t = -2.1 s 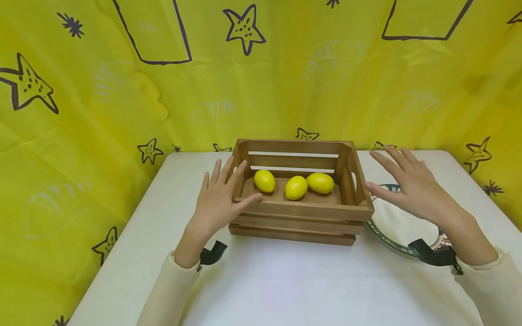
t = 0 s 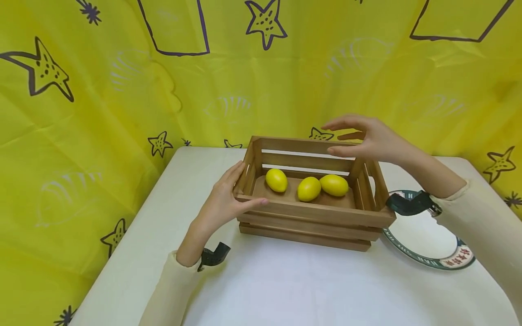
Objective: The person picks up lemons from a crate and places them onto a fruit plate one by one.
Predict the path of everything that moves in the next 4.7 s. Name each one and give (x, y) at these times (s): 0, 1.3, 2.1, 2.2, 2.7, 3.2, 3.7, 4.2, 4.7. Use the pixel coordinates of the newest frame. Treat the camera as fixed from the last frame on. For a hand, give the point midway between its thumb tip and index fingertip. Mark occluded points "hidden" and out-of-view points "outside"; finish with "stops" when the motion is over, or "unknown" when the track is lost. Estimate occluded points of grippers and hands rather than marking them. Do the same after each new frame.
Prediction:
right hand: (331, 139) (284, 157) (274, 181) (274, 183) (272, 188) (272, 189) (273, 187) (272, 178) (272, 174)

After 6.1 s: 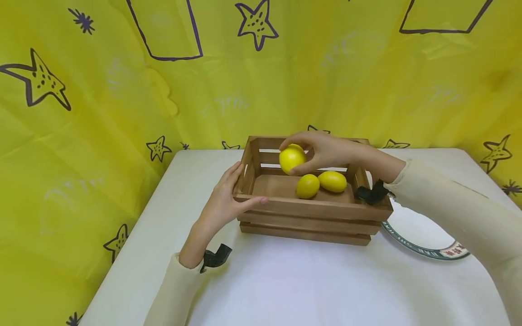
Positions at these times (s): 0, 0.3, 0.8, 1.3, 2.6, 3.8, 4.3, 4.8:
yellow lemon: (293, 159) (315, 155) (344, 149) (383, 150) (401, 199) (404, 204) stops
right hand: (290, 163) (311, 157) (341, 150) (380, 151) (402, 200) (409, 193) (414, 181) (402, 171)

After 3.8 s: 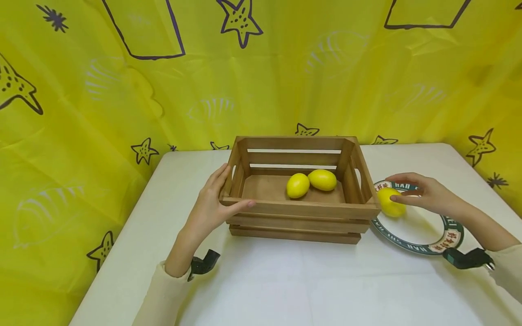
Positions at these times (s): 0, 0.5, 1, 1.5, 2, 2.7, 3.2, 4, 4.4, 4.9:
right hand: (397, 190) (401, 178) (389, 169) (373, 157) (351, 142) (311, 128) (291, 134) (291, 171) (296, 183) (299, 187)

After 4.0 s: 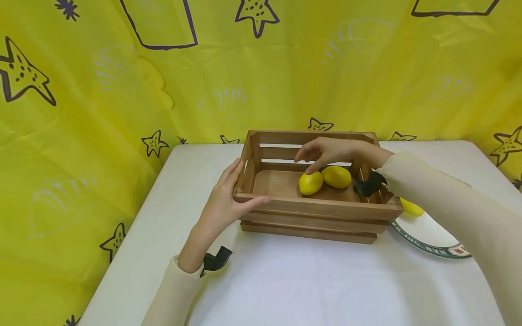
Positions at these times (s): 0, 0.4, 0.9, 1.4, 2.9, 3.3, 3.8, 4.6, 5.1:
yellow lemon: (311, 183) (310, 182) (311, 183) (311, 184) (305, 187) (310, 185) (318, 180) (349, 174) (378, 161)
right hand: (305, 167) (310, 180) (312, 184) (312, 186) (305, 193) (310, 192) (318, 186) (349, 177) (379, 166)

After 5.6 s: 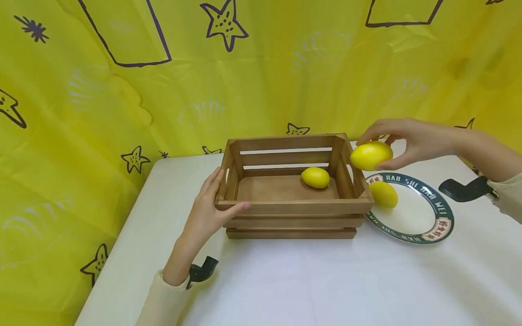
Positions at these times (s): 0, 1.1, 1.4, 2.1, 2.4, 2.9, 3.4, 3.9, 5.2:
yellow lemon: (371, 156) (399, 175) (402, 176) (395, 182) stops
right hand: (375, 160) (403, 175) (404, 173) (402, 176) (404, 175) (407, 173) (401, 161) (380, 154) (311, 171)

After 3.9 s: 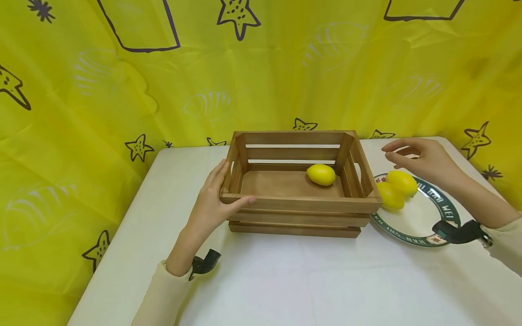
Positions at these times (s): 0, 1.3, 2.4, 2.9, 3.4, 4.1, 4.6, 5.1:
yellow lemon: (321, 175) (321, 175) (321, 178) (326, 181) (323, 186) (314, 180) (314, 180) (315, 174)
right hand: (391, 153) (319, 168) (323, 179) (326, 184) (325, 190) (317, 186) (316, 184) (315, 179)

